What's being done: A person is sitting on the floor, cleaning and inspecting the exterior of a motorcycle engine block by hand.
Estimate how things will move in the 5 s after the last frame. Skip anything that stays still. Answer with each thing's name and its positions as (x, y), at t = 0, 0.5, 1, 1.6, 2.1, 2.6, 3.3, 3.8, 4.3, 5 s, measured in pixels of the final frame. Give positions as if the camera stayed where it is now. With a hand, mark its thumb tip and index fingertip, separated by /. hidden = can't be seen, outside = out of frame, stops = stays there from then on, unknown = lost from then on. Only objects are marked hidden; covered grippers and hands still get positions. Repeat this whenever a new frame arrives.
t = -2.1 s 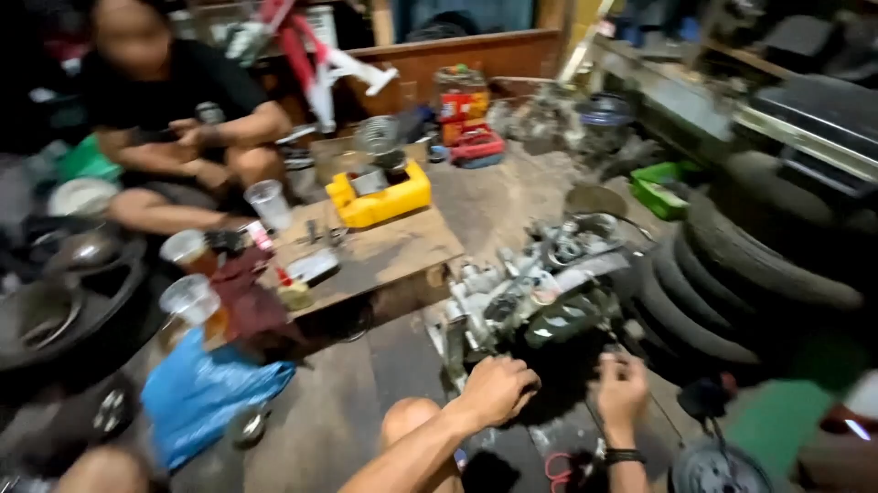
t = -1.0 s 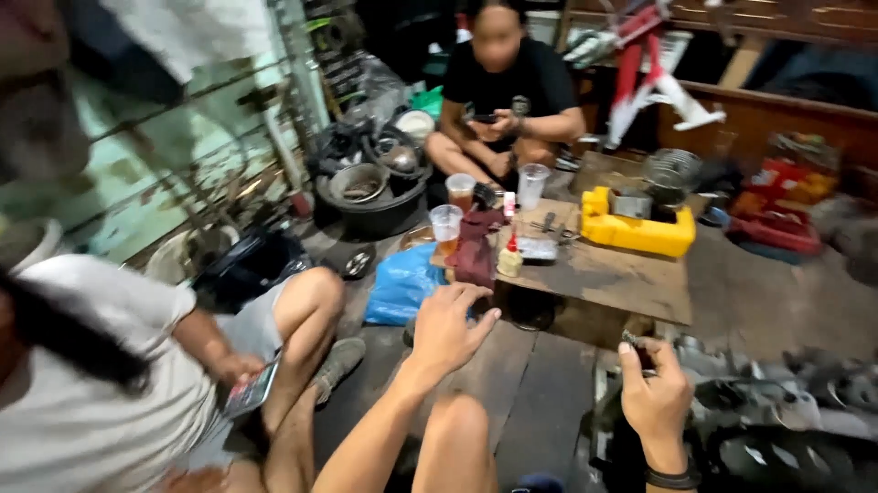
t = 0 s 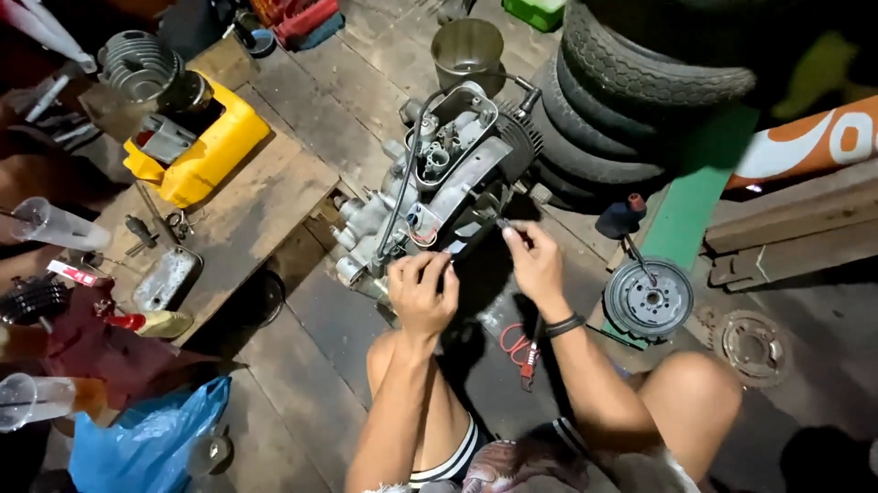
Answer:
small metal scraping tool: (506, 226) (517, 198) (515, 220) (513, 237) (513, 244) (516, 242) (527, 238) (526, 239) (526, 239) (519, 241)
left hand: (451, 264)/(451, 254) (466, 244)/(466, 220) (474, 242)/(474, 237) (488, 256)/(488, 263) stops
right hand: (509, 233)/(512, 229) (520, 204)/(527, 198) (519, 226)/(524, 222) (516, 242)/(519, 241) (516, 247)/(524, 251) (519, 248)/(524, 250) (530, 240)/(535, 243) (530, 242)/(532, 241) (533, 241)/(535, 242) (522, 247)/(527, 249)

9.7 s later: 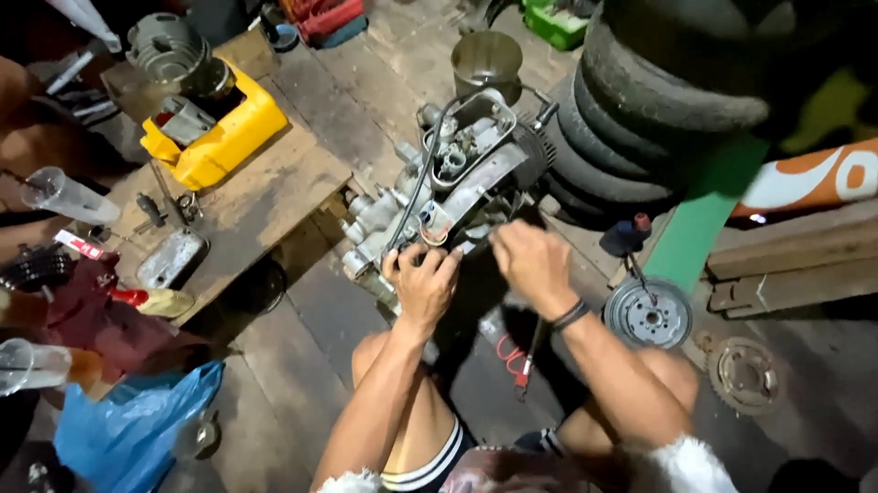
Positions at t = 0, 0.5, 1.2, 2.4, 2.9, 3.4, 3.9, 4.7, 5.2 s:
small metal scraping tool: (491, 233) (497, 234) (496, 233) (533, 231) (505, 235) (512, 227) (508, 231) stops
right hand: (496, 238)/(506, 247) (501, 237)/(510, 250) (500, 237)/(509, 248) (535, 245)/(540, 227) (507, 242)/(510, 241) (530, 236)/(522, 234) (519, 234)/(519, 235) (519, 231)/(524, 237) (507, 230)/(511, 237)

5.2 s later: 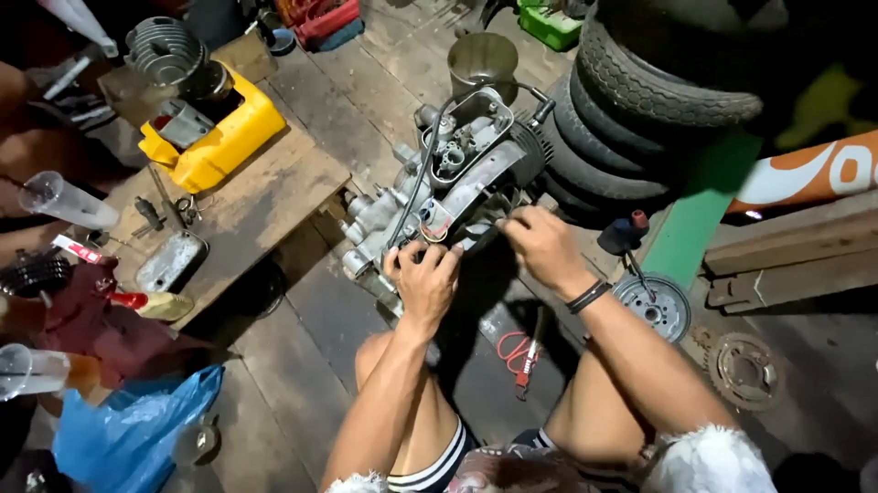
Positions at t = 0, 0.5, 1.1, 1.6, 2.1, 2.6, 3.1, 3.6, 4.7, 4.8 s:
right hand: (505, 224)/(509, 231) (491, 228)/(503, 235) (495, 225)/(510, 232) (490, 229)/(502, 236) (514, 224)/(519, 230) (509, 228)/(512, 228) (500, 233)/(507, 234) (515, 229)/(525, 230) (525, 234)/(529, 222) (525, 231)/(527, 223)

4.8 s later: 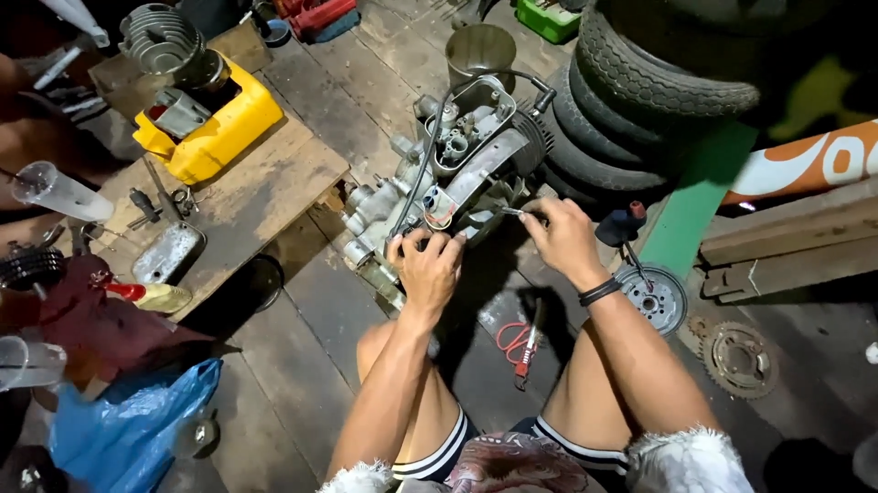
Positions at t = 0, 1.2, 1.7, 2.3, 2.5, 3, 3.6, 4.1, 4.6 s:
small metal scraping tool: (516, 212) (510, 211) (503, 214) (495, 215) (502, 214) (509, 206) (509, 210) (508, 208) (496, 207)
right hand: (526, 218)/(528, 211) (521, 215)/(528, 226) (503, 217)/(515, 220) (500, 222)/(509, 219) (508, 220)/(517, 218) (515, 215)/(530, 212) (511, 220)/(524, 205) (510, 216)/(524, 203) (502, 217)/(516, 207)

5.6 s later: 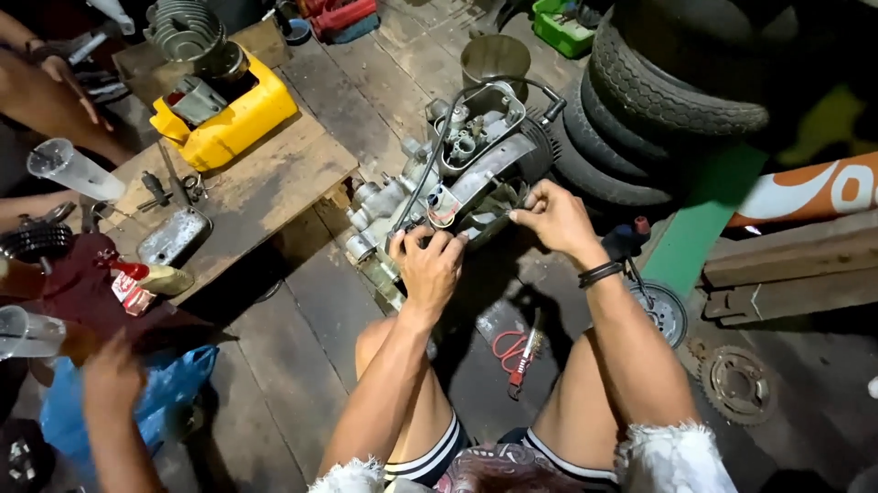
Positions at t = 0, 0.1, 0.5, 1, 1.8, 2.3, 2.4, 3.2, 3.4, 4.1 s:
small metal scraping tool: (519, 211) (498, 212) (507, 213) (510, 211) (524, 219) (514, 216) (516, 213) (522, 213) (510, 217) (516, 212)
right hand: (516, 221)/(530, 210) (501, 223)/(513, 210) (509, 221)/(520, 210) (512, 222)/(526, 212) (533, 230)/(548, 220) (520, 217)/(532, 217) (523, 214)/(532, 217) (521, 217)/(536, 220) (507, 220)/(523, 222) (528, 219)/(535, 222)

